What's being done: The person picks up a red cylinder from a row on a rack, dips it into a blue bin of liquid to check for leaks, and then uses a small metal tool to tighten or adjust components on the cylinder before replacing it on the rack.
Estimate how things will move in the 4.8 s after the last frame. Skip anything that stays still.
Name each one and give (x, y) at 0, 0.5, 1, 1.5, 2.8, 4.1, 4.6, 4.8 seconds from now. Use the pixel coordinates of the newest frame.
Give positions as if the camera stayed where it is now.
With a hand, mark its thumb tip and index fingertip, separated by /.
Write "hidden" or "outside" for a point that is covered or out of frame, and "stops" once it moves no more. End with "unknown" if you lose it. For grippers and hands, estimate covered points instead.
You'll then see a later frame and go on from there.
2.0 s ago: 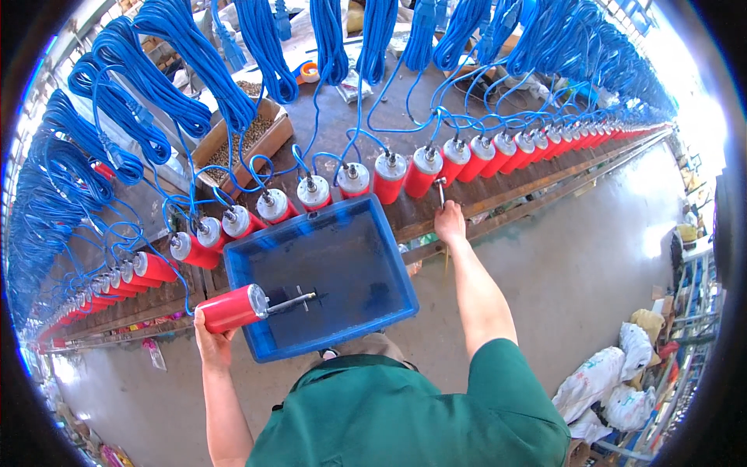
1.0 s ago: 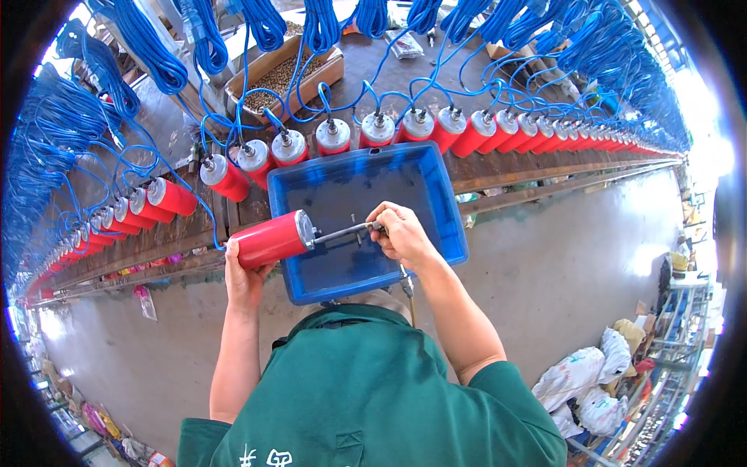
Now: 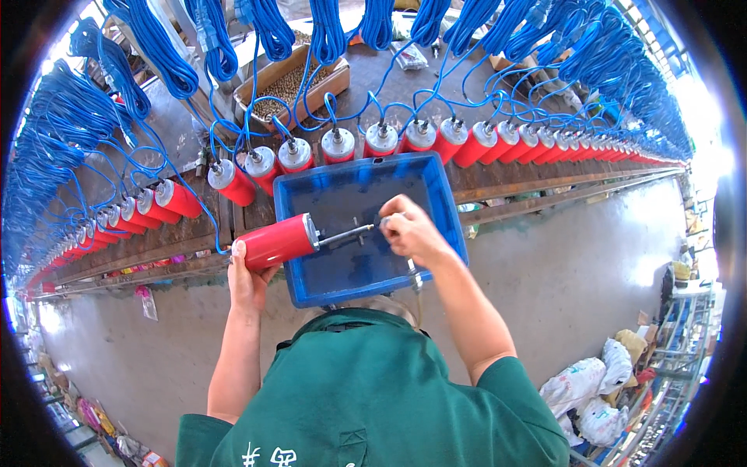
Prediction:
red cylinder with blue cord: (277, 242) (340, 224) (346, 223) stops
metal T-handle valve stem: (347, 235) (397, 226) (401, 229) stops
metal air chuck with yellow hose: (405, 252) (504, 203) (499, 195) (484, 180) stops
left hand: (237, 240)/(255, 236) (316, 215)/(304, 213) (321, 222)/(319, 222) (341, 253)/(337, 239) (345, 265)/(343, 251) (352, 264)/(351, 250) (352, 260)/(352, 247) (356, 254)/(355, 240)
right hand: (389, 218)/(385, 213) (496, 205)/(492, 223) (492, 210)/(495, 206) (485, 206)/(486, 187) (456, 324)/(454, 322) (454, 329)/(451, 327) stops

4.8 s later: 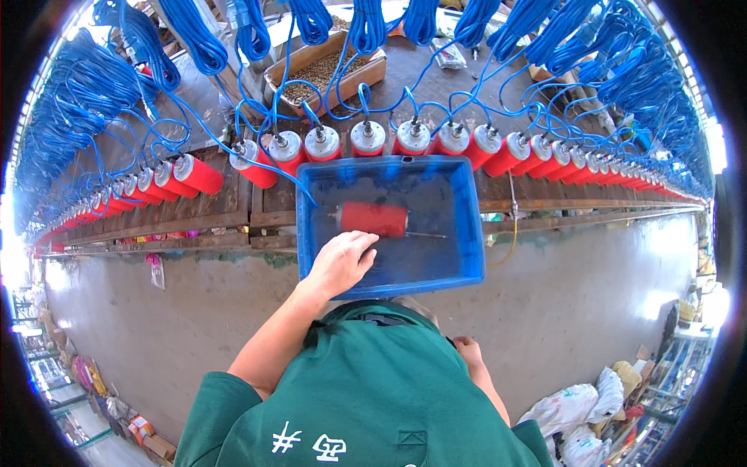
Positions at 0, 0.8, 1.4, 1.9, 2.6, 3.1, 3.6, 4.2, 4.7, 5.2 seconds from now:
red cylinder with blue cord: (372, 219) (370, 217) (351, 215) (325, 224) (295, 239) (295, 237) (297, 238) (300, 239) stops
metal T-handle valve stem: (426, 235) (419, 232) (404, 239) (386, 241) (358, 245) (363, 242) (362, 246) (365, 245) (362, 246) (353, 247)
left hand: (374, 251)/(375, 237) (360, 235)/(385, 199) (337, 236)/(374, 197) (309, 249)/(346, 202) (297, 259)/(317, 211) (295, 259)/(318, 211) (296, 261)/(320, 211) (298, 259)/(323, 212) stops
right hand: (456, 340)/(455, 337) (447, 357)/(445, 354) (449, 330)/(446, 326) (463, 254)/(465, 244) (369, 258)/(363, 237) (374, 254)/(390, 248) (375, 259)/(365, 238) (377, 255)/(373, 246) (375, 260)/(372, 244) (352, 251)/(360, 247)

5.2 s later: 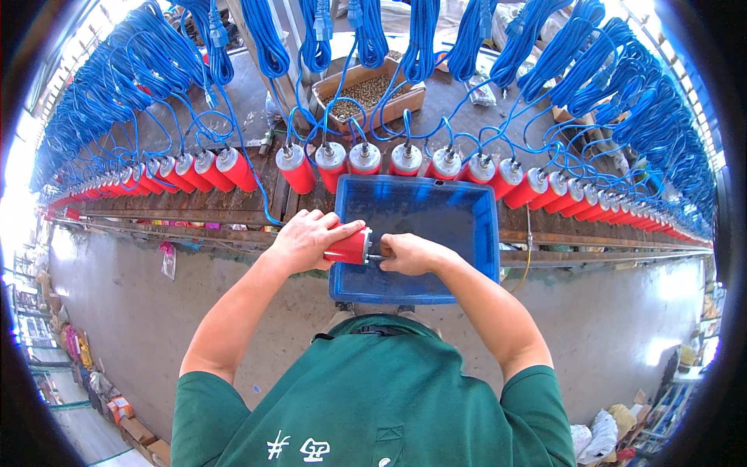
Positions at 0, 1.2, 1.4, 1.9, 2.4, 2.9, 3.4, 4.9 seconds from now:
red cylinder with blue cord: (336, 244) (338, 245) (341, 238) (327, 237) (263, 179) (266, 170) stops
red cylinder with blue cord: (295, 169) (295, 169) (295, 169) (295, 169) (295, 169) (295, 169) (302, 170) (326, 244)
metal T-handle valve stem: (381, 258) (378, 240) (379, 240) (383, 242) (458, 286) (444, 291) (447, 286) (394, 245)
left hand: (328, 261)/(362, 221) (329, 264)/(366, 224) (331, 256)/(316, 209) (301, 224)/(300, 219) (273, 175)/(250, 155) (276, 172)/(252, 151) (318, 170)/(295, 146) (292, 222)/(310, 227)
right hand: (380, 260)/(387, 258) (355, 254)/(364, 232) (359, 254)/(368, 234) (365, 258)/(382, 226) (435, 283)/(442, 272) (425, 291)/(431, 287) (442, 294)/(442, 283) (401, 251)/(394, 241)

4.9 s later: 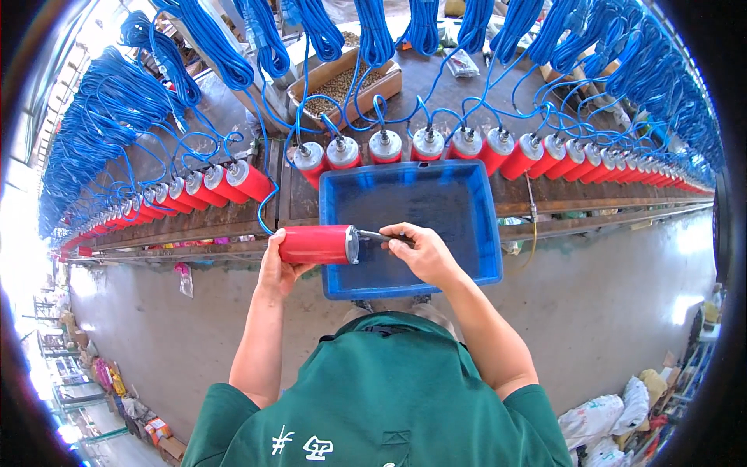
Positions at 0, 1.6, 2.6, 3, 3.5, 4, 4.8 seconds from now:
red cylinder with blue cord: (317, 245) (321, 246) (326, 245) (331, 240) stops
metal T-handle valve stem: (384, 237) (386, 232) (391, 235) (399, 233) (399, 229) (405, 227) (405, 229)
left hand: (280, 229)/(301, 230) (285, 228)/(301, 229) (290, 231)/(304, 231) (296, 225)/(310, 224) (300, 222)/(311, 220) stops
right hand: (391, 243)/(384, 233) (412, 222)/(410, 247) (411, 232)/(411, 232) (408, 244)/(411, 224) (411, 234)/(411, 215) (415, 220)/(424, 233) (412, 242)/(413, 222)

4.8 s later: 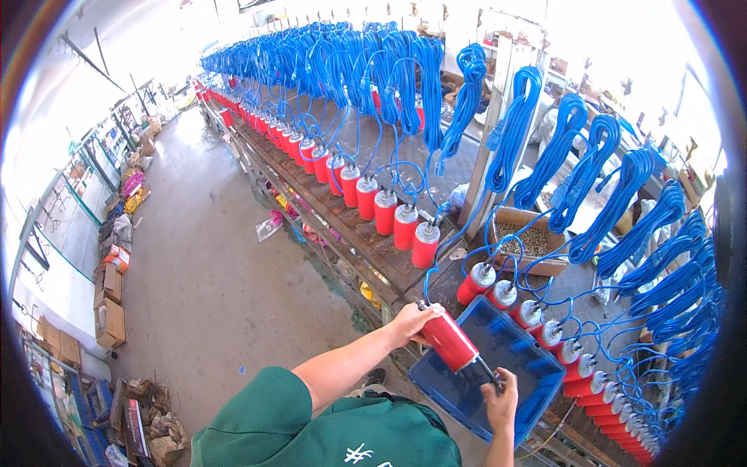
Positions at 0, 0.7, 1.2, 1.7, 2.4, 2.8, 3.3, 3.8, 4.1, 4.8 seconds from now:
red cylinder with blue cord: (448, 339) (439, 333) (442, 332) (443, 333) (442, 333) (442, 333) (446, 334) (480, 353) (475, 360) (477, 364)
metal T-handle valve stem: (489, 372) (487, 366) (490, 363) (491, 363) (491, 358) (490, 356) (496, 360) (501, 371) (504, 378) (509, 390)
metal air chuck with yellow hose: (567, 413) (567, 413) (561, 409) (561, 440) (499, 402) (497, 398) (523, 404) (569, 434) (578, 426) (567, 413)
left hand: (441, 308)/(442, 312) (426, 301)/(430, 310) (425, 297)/(429, 306) (427, 299)/(431, 309) (427, 301)/(430, 312) (425, 301)/(430, 310) (433, 305)/(432, 312) (477, 337)/(468, 323) (472, 336)/(461, 336) (460, 365)/(455, 349)
right hand: (485, 383)/(498, 372) (541, 389)/(546, 386) (558, 412)/(562, 413) (574, 430)/(589, 418) (513, 373)/(508, 369) (512, 370)/(507, 367) (530, 380)/(537, 373) (556, 434)/(550, 439) (558, 434)/(554, 434) (549, 430)/(560, 421)

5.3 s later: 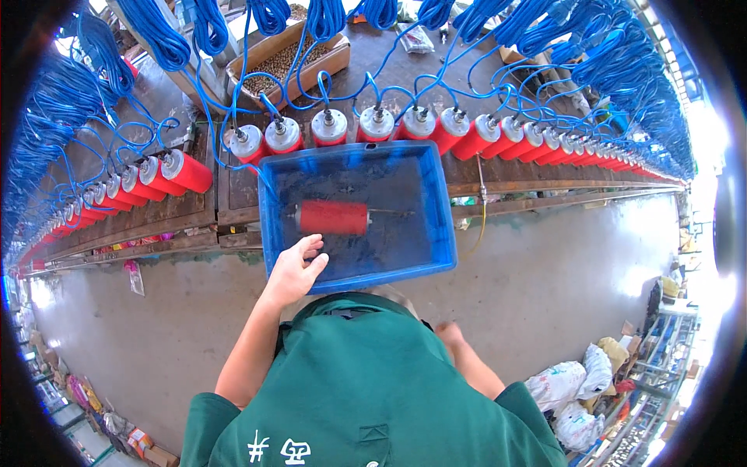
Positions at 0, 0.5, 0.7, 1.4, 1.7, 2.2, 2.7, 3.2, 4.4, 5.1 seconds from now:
left hand: (326, 257)/(319, 236) (331, 271)/(326, 246) (331, 272)/(327, 247) (334, 272)/(328, 245) (335, 269)/(330, 243) (344, 269)/(339, 241) (343, 271)/(339, 242) (338, 261)/(335, 235) (358, 248)/(345, 224) (359, 251)/(346, 225)
right hand: (436, 328)/(437, 328) (434, 324)/(433, 320) (437, 318)/(434, 314) (435, 324)/(434, 321) (434, 324)/(433, 320) (441, 324)/(441, 323) (437, 321)/(437, 318) (436, 326)/(435, 322) (443, 319)/(444, 316) (442, 317)/(443, 314)

